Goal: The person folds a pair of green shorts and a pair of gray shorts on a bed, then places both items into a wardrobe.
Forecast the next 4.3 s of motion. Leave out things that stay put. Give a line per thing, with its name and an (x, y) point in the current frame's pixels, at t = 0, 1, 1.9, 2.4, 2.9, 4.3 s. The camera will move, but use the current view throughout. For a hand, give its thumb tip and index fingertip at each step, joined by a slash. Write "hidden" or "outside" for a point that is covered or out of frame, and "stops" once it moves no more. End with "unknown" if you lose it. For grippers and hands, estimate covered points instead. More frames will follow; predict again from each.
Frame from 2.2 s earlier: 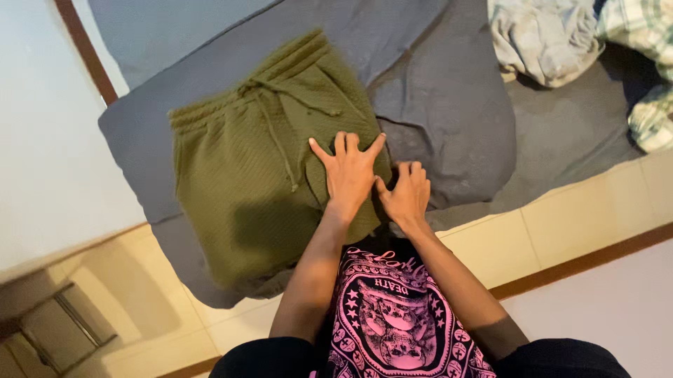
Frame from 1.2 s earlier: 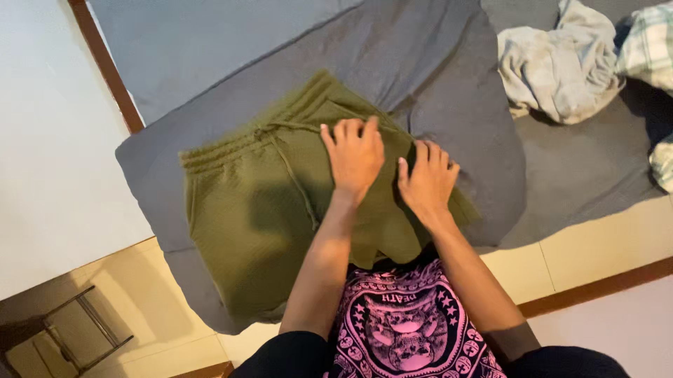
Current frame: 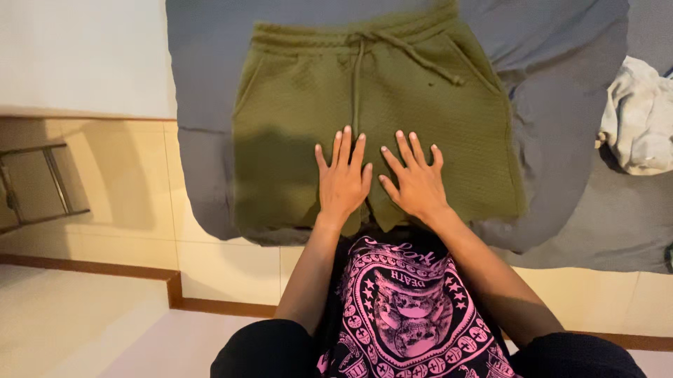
olive green quilted shorts: (373, 124) (368, 133) (390, 129) (417, 127) (438, 123) (434, 103)
left hand: (370, 168)/(361, 138) (321, 197)/(309, 184) (308, 133)/(283, 108) (460, 162)/(444, 117) (507, 192)/(505, 160) outside
right hand: (384, 176)/(387, 147) (349, 205)/(342, 187) (341, 125)/(360, 97) (429, 84)/(435, 72) (486, 56)/(495, 52) (470, 35)/(479, 22)

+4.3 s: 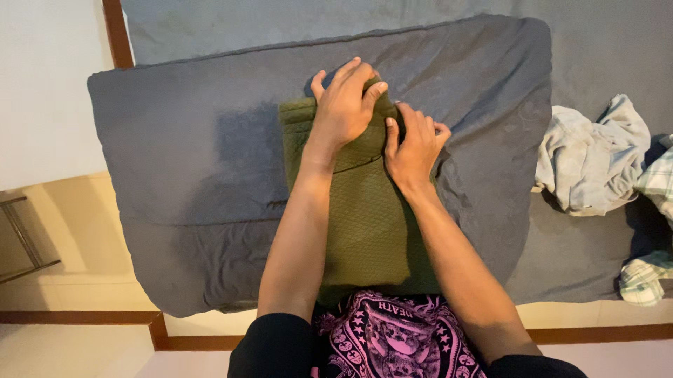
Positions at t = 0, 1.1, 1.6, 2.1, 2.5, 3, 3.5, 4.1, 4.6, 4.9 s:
olive green quilted shorts: (360, 191) (368, 205) (366, 208) (370, 207) (368, 209) (369, 207) (366, 204) (373, 210) stops
left hand: (382, 86)/(373, 78) (366, 251)/(359, 224) (365, 288)/(362, 265) (325, 281)/(309, 270) (336, 285)/(325, 274) (329, 288)/(313, 278) (341, 289)/(317, 271) (364, 303)/(353, 284) (388, 300)/(380, 271) (404, 311)/(406, 286)
right hand: (389, 121)/(397, 107) (373, 245)/(371, 219) (384, 261)/(384, 236) (373, 268)/(365, 243) (344, 266)/(328, 247) (348, 270)/(336, 251) (432, 266)/(453, 241) (356, 267)/(338, 244) (366, 234)/(354, 217) (350, 261)/(338, 234)

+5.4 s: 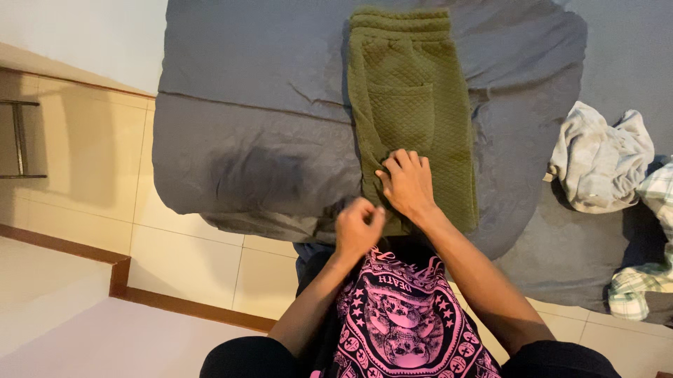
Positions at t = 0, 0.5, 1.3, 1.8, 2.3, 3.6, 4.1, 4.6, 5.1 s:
olive green quilted shorts: (412, 121) (414, 128) (417, 120) (416, 121) (410, 124) (416, 102) (417, 68) (402, 65) (409, 56)
left hand: (384, 210)/(373, 210) (375, 210)/(360, 217) (366, 59)/(357, 75) (390, 140)/(387, 126) (366, 182)/(388, 170) (375, 133)/(388, 113) (379, 61)/(363, 67) (351, 54)/(344, 65) (356, 71)/(343, 82)
right hand: (379, 173)/(386, 165) (398, 166)/(404, 164) (399, 179)/(409, 181) (404, 188)/(395, 173) (425, 189)/(400, 172) (469, 153)/(461, 136) (455, 44)/(457, 45) (444, 15)/(456, 12) (376, 82)/(372, 59)

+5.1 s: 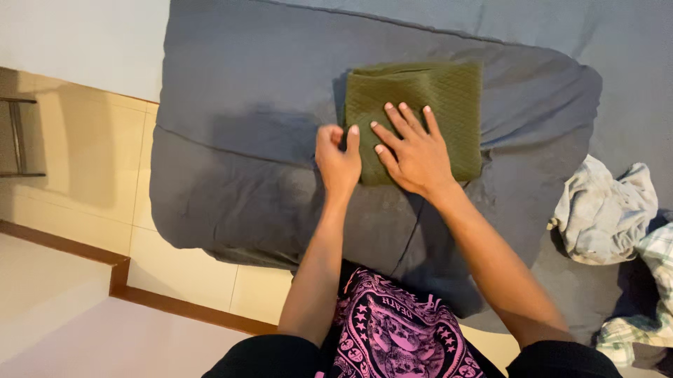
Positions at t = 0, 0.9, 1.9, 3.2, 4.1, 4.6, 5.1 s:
olive green quilted shorts: (413, 122) (411, 124) (406, 129) (394, 123) (400, 122) (395, 122) (392, 120)
left hand: (358, 130)/(343, 138) (347, 184)/(345, 179) (385, 144)/(378, 125) (387, 128)/(380, 94) (392, 125)/(382, 94) (387, 128)/(382, 98) (385, 128)/(381, 103)
right hand: (378, 148)/(374, 123) (387, 188)/(369, 148) (381, 200)/(368, 162) (390, 117)/(397, 87) (396, 120)/(405, 90) (393, 122)/(403, 93) (391, 121)/(400, 97)

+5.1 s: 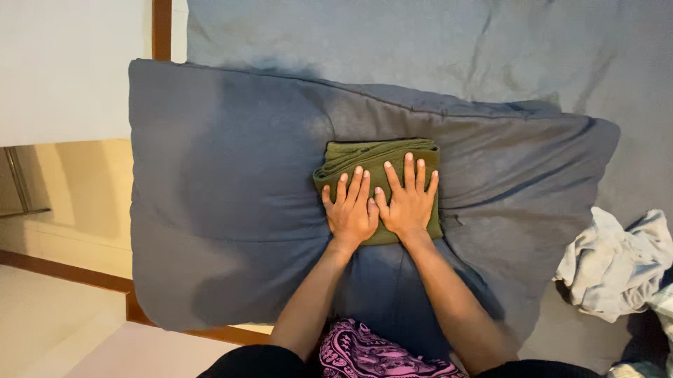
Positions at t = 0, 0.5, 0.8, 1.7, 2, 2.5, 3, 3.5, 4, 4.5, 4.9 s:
olive green quilted shorts: (380, 190) (381, 191) (378, 197) (395, 220) (395, 210) (382, 255) (382, 262) (379, 238) (386, 242) (386, 304) (376, 370)
left hand: (372, 200)/(366, 174) (373, 202)/(366, 173) (372, 193)/(355, 149) (355, 224)/(325, 157) (344, 238)/(342, 208) (340, 307)/(349, 293) (370, 253)/(364, 241) (374, 223)/(367, 188) (355, 221)/(347, 181) (348, 287)/(336, 265) (342, 354)/(322, 343)
right hand: (378, 189)/(387, 163) (379, 191)/(389, 163) (387, 180)/(399, 144) (419, 219)/(432, 161) (442, 225)/(444, 192) (401, 312)/(407, 284) (382, 245)/(391, 224) (374, 222)/(378, 191) (408, 226)/(424, 183) (427, 299)/(434, 279) outside

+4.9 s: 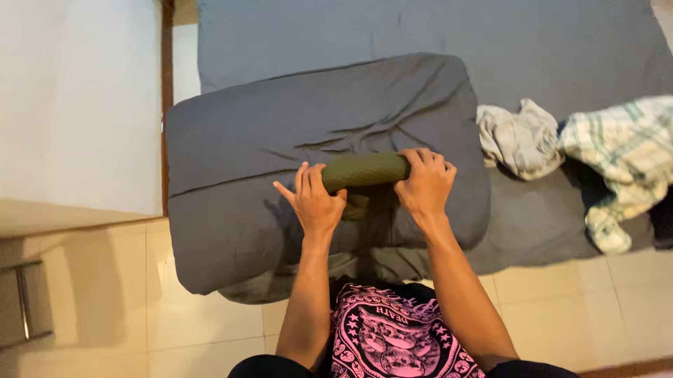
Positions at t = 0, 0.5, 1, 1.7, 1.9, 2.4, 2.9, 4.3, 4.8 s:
olive green quilted shorts: (365, 178) (395, 228) (492, 303) outside outside outside outside outside outside
left hand: (342, 190)/(321, 165) (359, 228)/(350, 203) (456, 284)/(464, 260) outside outside outside outside outside outside
right hand: (405, 176)/(402, 153) (433, 258)/(444, 233) (518, 344)/(546, 335) outside outside outside outside outside outside

